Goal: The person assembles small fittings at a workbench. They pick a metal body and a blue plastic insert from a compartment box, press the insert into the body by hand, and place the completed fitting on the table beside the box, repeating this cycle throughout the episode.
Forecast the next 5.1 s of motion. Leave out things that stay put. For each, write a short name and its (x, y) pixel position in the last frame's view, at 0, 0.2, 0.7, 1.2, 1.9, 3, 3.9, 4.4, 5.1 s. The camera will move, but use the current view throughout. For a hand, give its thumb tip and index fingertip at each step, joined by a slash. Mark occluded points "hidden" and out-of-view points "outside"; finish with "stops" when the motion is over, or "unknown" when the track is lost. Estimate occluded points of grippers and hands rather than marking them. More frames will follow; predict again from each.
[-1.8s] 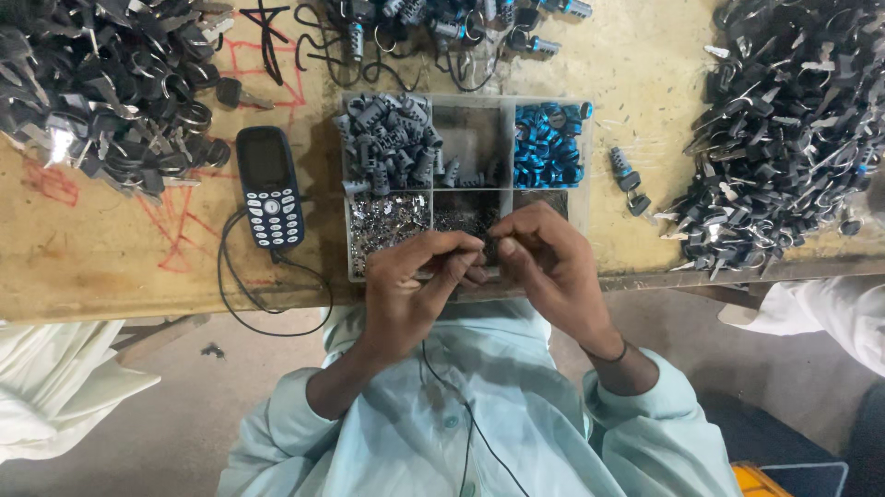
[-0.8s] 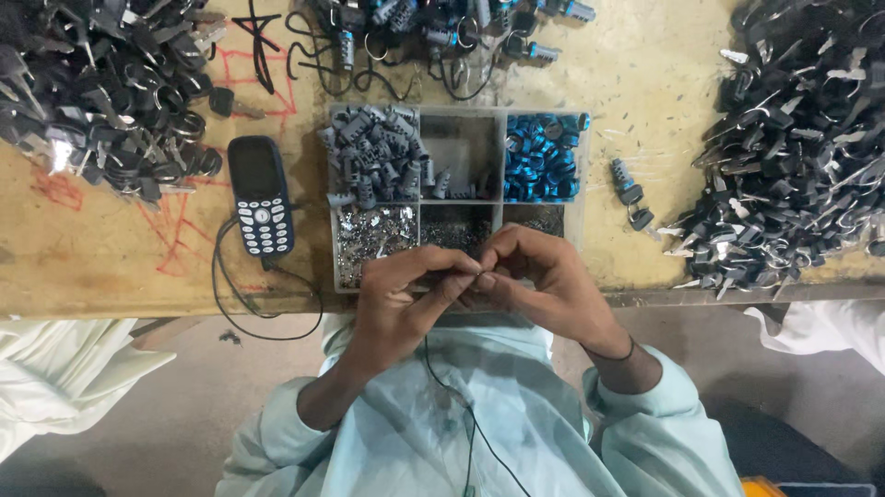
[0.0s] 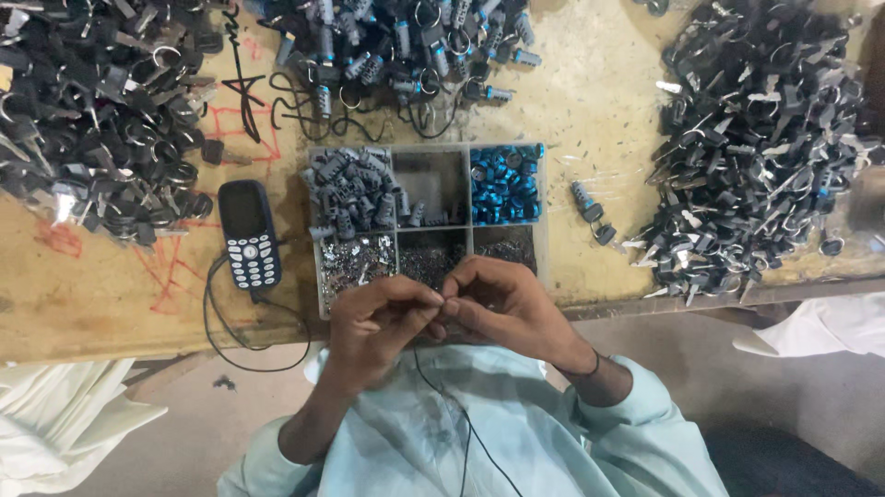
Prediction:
grey metal lock body: hidden hidden hidden hidden hidden hidden (456, 287) (455, 295) (463, 306)
left hand: (428, 306)/(432, 296) (437, 313)/(437, 304) (451, 296)/(453, 291) (463, 302)/(468, 297) (454, 311)/(462, 309) (442, 294)/(444, 293) (449, 298)/(446, 299) (450, 304)/(451, 282) (461, 321)/(458, 299)
right hand: (452, 308)/(451, 298) (459, 317)/(462, 295) (512, 268)/(520, 253) (484, 313)/(486, 302) (480, 310)/(474, 308) (445, 173)/(439, 154) (483, 287)/(463, 276) (487, 275)/(482, 252) (538, 161)/(542, 157)

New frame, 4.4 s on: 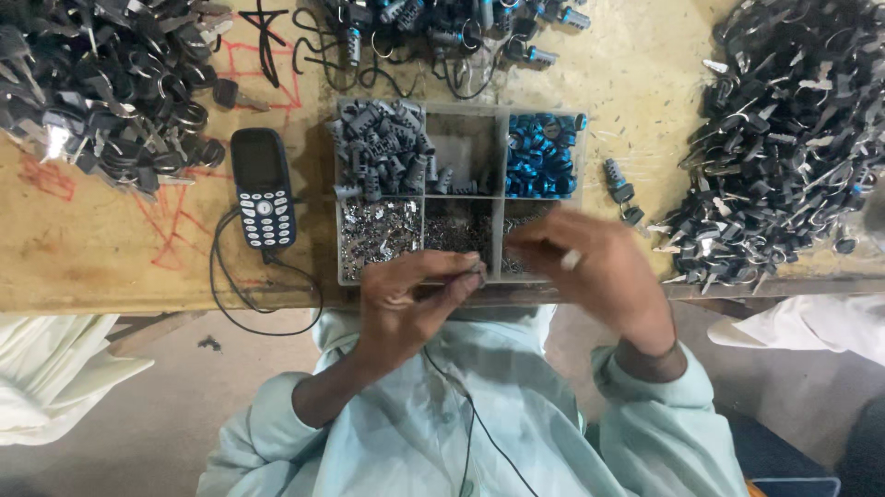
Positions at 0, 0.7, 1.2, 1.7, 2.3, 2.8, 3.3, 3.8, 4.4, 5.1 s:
black keys on ring with lock cylinder: (624, 192) (624, 192) (624, 192) (624, 192) (624, 192) (624, 192) (624, 192) (659, 219) (555, 256) (541, 300)
grey metal lock body: (477, 269) (489, 281) (489, 282) (496, 313) (486, 299) (495, 286) hidden hidden hidden (556, 326)
blue cap insert: hidden hidden (499, 279) (515, 310) (531, 267) (506, 284) (503, 286) (500, 288) (506, 288) hidden
left hand: (472, 278)/(475, 256) (485, 296)/(485, 273) (486, 298)/(490, 279) (486, 326)/(481, 308) (481, 309)/(488, 297) (481, 311)/(482, 307) (490, 329)/(505, 301) (490, 289)/(505, 265) (481, 294)/(500, 272) (465, 294)/(460, 300)
right hand: (511, 250)/(509, 226) (575, 135)/(580, 130) (524, 265)/(528, 258) (536, 315)/(533, 298) (542, 283)/(530, 255) (517, 294)/(515, 280) (493, 320)/(504, 289) (645, 221)/(663, 208) (547, 272)/(589, 263) (528, 365)/(484, 276)

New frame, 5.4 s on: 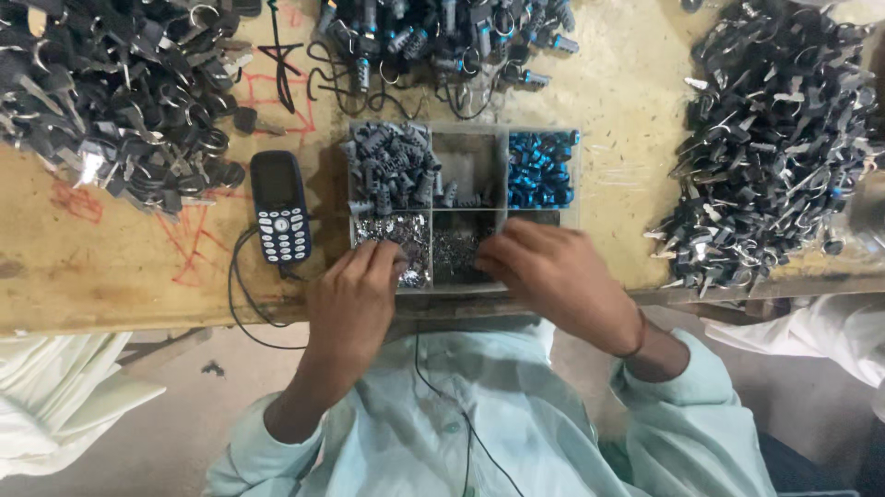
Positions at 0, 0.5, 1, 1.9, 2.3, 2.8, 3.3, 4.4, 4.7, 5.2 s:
left hand: (404, 263)/(393, 257) (403, 270)/(398, 259) (456, 282)/(459, 267) (471, 295)/(479, 285) (462, 289)/(469, 275) (456, 317)/(471, 278) (464, 312)/(472, 291) (478, 295)/(476, 284) stops
right hand: (486, 274)/(490, 254) (478, 268)/(480, 251) (490, 280)/(489, 270) (503, 288)/(498, 283) (497, 278)/(494, 262) (492, 293)/(492, 272) (487, 303)/(485, 282) (497, 290)/(497, 276) (494, 297)/(502, 276) (504, 287)/(499, 276)

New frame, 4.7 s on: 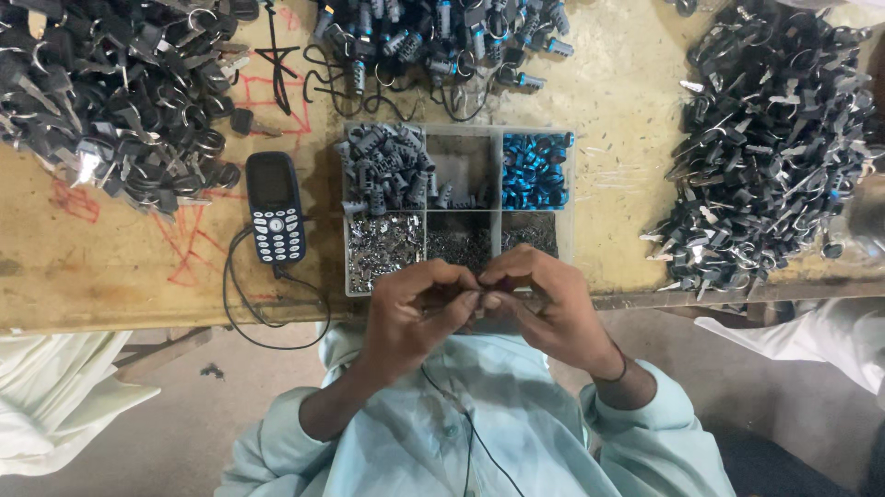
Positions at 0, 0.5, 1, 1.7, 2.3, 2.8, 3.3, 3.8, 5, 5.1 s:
grey metal lock body: hidden hidden hidden hidden hidden hidden hidden (491, 275) (493, 290) (493, 294)
left hand: (470, 297)/(472, 290) (475, 294)/(475, 285) (476, 302)/(481, 296) (477, 291)/(476, 280) (479, 297)/(485, 291) (478, 301)/(480, 294) (477, 304)/(482, 301) (484, 292)/(479, 291) (487, 297)/(490, 286) (489, 296)/(490, 284)
right hand: (490, 300)/(497, 278) (500, 289)/(495, 279) (496, 293)/(504, 278) (540, 269)/(542, 257) (502, 306)/(507, 293) (503, 302)/(500, 297) (475, 186)/(462, 173) (515, 283)/(504, 269) (551, 165)/(549, 156) (550, 167)/(547, 156)

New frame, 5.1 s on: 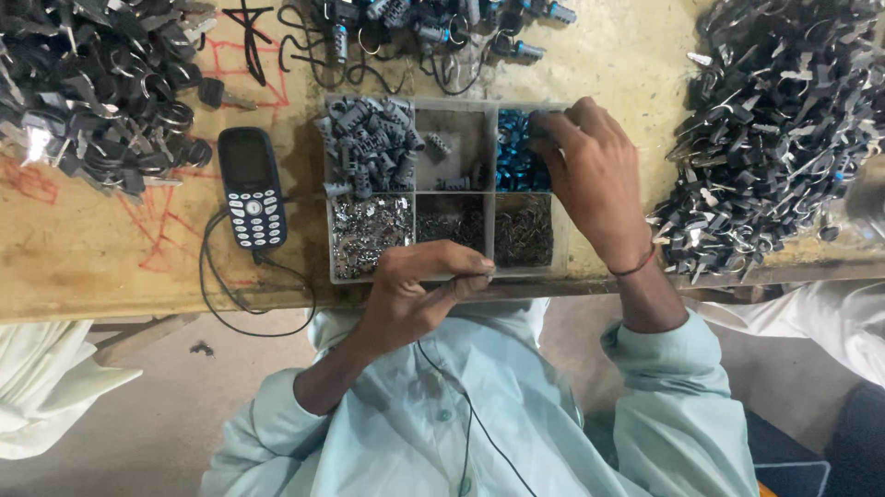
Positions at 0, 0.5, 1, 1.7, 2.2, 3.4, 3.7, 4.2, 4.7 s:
grey metal lock body: (485, 277) (488, 258) (491, 276) hidden hidden (499, 285) (600, 161) stops
blue cap insert: hidden (508, 268) (501, 275) (481, 270) (468, 266) (509, 285) (608, 172) stops
pair of black-headed keys: hidden hidden hidden hidden (720, 125) (521, 291) (621, 181) (608, 193) (608, 193)
left hand: (481, 280)/(482, 268) (472, 278)/(484, 264) (472, 305)/(483, 290) (481, 326)/(495, 298) (461, 272)/(472, 252) (486, 301)/(482, 250) (397, 258)/(390, 243) (392, 249)/(381, 246) (397, 260)/(385, 252)
right hand: (547, 144)/(544, 131) (522, 272)/(510, 243) (516, 283)/(502, 265) (487, 315)/(487, 284) (703, 117)/(715, 114) (510, 317)/(511, 240) (614, 212)/(631, 170) (464, 250)/(469, 235) (496, 243)/(495, 235)

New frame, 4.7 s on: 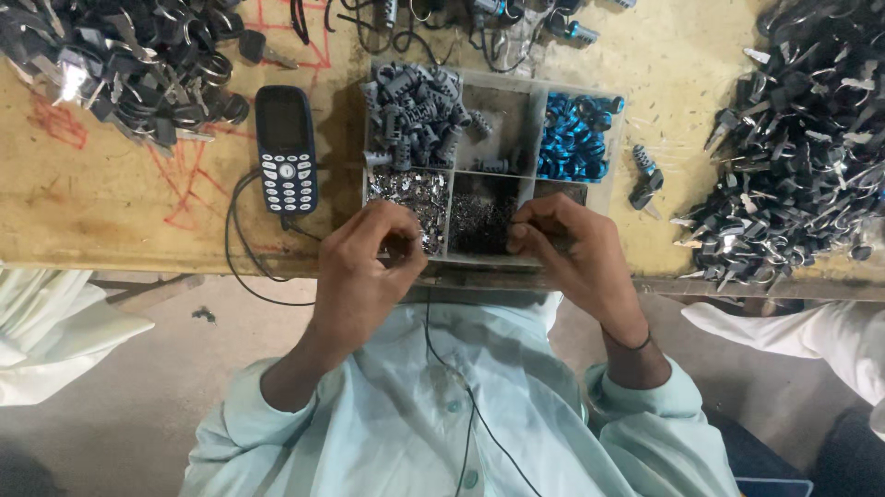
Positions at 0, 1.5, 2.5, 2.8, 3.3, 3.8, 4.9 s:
left hand: (424, 241)/(413, 231) (499, 258)/(514, 236) (500, 256)/(500, 249) (510, 252)/(517, 247) (510, 264)/(513, 252) (510, 266)/(513, 257) (498, 281)/(504, 279)
right hand: (523, 233)/(523, 225) (522, 247)/(530, 241) (559, 243)/(563, 231) (526, 259)/(537, 253) (529, 266)/(537, 260) (531, 265)/(530, 263) (507, 281)/(513, 277)

